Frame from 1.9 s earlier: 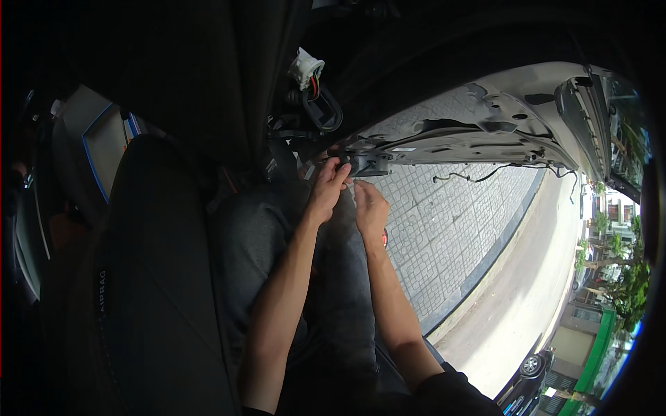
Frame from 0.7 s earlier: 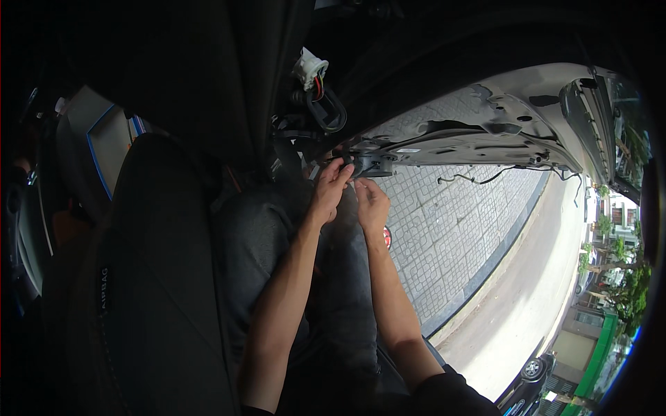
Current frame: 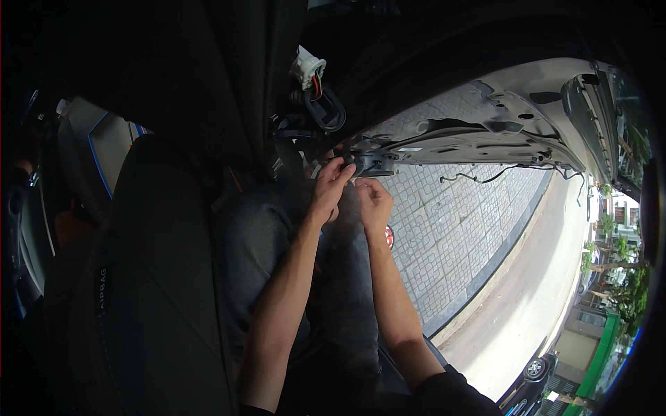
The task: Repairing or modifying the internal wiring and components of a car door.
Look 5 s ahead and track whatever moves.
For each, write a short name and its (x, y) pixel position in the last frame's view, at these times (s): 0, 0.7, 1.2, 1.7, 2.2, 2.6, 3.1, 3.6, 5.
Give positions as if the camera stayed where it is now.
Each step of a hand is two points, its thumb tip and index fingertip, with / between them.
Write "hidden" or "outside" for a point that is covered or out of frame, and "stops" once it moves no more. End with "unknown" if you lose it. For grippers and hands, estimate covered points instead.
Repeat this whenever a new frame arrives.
thin green wire: (354, 180) (352, 179) (353, 179) (357, 177) (357, 179) (355, 182) (356, 179) (357, 175) (323, 153)

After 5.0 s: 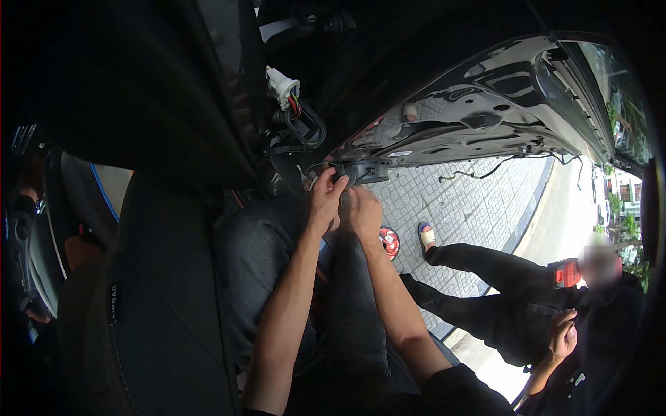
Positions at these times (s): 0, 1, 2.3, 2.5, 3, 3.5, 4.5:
thin green wire: (317, 165) (319, 163) (325, 164) (337, 177) (329, 281) (306, 253) (309, 277)
left hand: (345, 177)/(342, 167) (346, 177)/(339, 168) (314, 163)/(314, 159) (316, 176)/(317, 171) (296, 375)/(291, 375) (312, 344)/(314, 342) (284, 362)/(284, 359)
right hand: (351, 191)/(353, 191) (352, 187)/(350, 189) (334, 178)/(345, 169) (333, 179)/(344, 170) (332, 179)/(342, 168) (336, 208)/(336, 205) (333, 177)/(343, 166)

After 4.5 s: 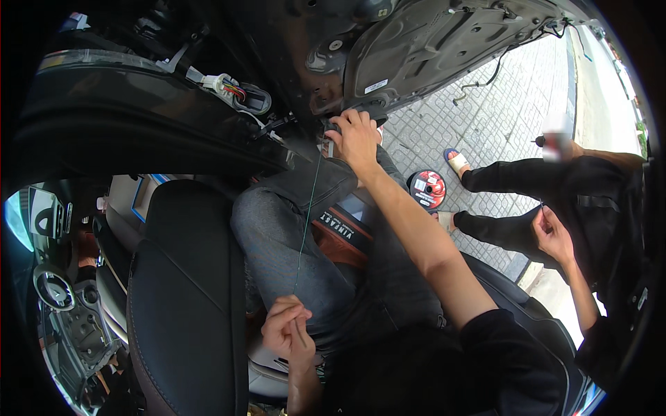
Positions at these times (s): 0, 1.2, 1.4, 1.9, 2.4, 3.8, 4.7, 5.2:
thin green wire: (306, 224) (314, 231) (336, 229) (291, 187) (245, 174) (250, 177) (308, 176) (334, 182)
left hand: (300, 312)/(297, 308) (318, 128)/(331, 133) (315, 128)/(327, 128) (219, 144)/(242, 127) (277, 222)/(261, 191) (102, 310)/(115, 284) (290, 214)/(280, 203) (313, 126)/(325, 138)

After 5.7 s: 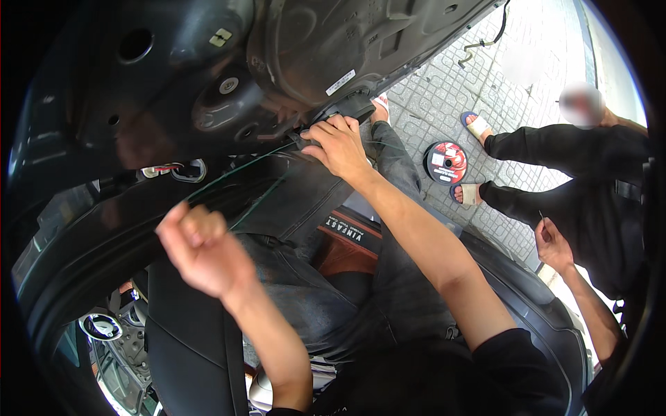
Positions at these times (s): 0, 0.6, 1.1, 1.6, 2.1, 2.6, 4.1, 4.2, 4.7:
thin green wire: (234, 171) (346, 243) (297, 156) (352, 145) (375, 152) (352, 155) (360, 156) (368, 147) (362, 169)
left hand: (164, 232)/(183, 215) (188, 315)/(185, 284) (284, 142)/(289, 149) (289, 151)/(296, 152) (286, 152)/(294, 150) (283, 156)/(289, 150) unknown
right hand: (307, 152)/(308, 138) (306, 152)/(308, 137) (329, 162)/(326, 140) (385, 159)/(391, 145) (434, 129)/(437, 128) (397, 154)/(399, 148) (435, 183)/(439, 187) (429, 174)/(431, 180) (450, 259)/(456, 230)

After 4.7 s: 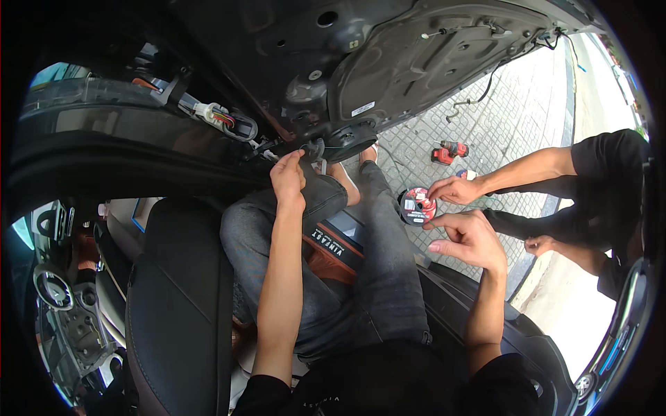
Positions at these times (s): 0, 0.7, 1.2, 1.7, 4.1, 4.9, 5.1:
thin green wire: (359, 185) (400, 213) (319, 271) (256, 352) (334, 280) (236, 352) (377, 341)
left hand: (296, 153)/(303, 152) (304, 150)/(310, 150) (331, 348)/(310, 308) unknown
right hand: (434, 245)/(437, 226) (322, 154)/(327, 144) (303, 178)/(305, 169) (299, 164)/(305, 158) (604, 294)/(615, 296) (526, 256)/(535, 272) (377, 377)/(365, 389)

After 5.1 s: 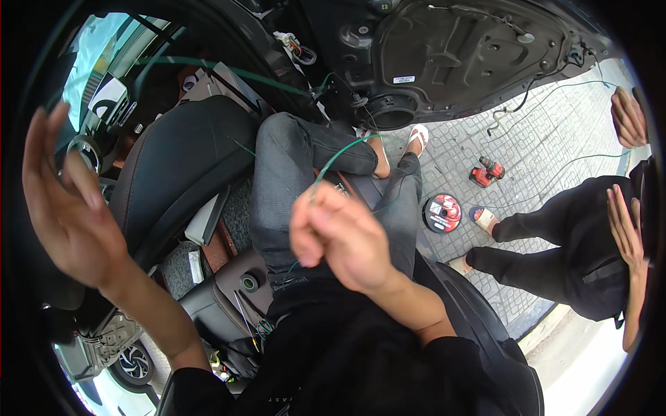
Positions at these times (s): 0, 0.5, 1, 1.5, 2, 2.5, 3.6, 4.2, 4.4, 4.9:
thin green wire: (335, 157) (293, 239) (332, 203) (338, 192) (329, 161) (342, 102) (291, 120) (339, 97) (350, 154) (295, 93)
left hand: (33, 177)/(53, 108) (171, 339)/(178, 329) (161, 354)/(159, 360) (141, 364)/(137, 367) (296, 233)/(295, 211) (340, 101)/(349, 108) (179, 198)/(193, 213) (332, 105)/(339, 111) (347, 96)/(359, 101) (280, 134)/(300, 132)
right hand: (322, 215)/(304, 232) (236, 410)/(231, 403) (286, 242)/(282, 242) (256, 258)/(253, 253) (374, 107)/(375, 107) (361, 112)/(369, 107) (361, 112)/(368, 105) (363, 113)/(369, 107) (363, 115)/(368, 110) (366, 124)/(379, 113)

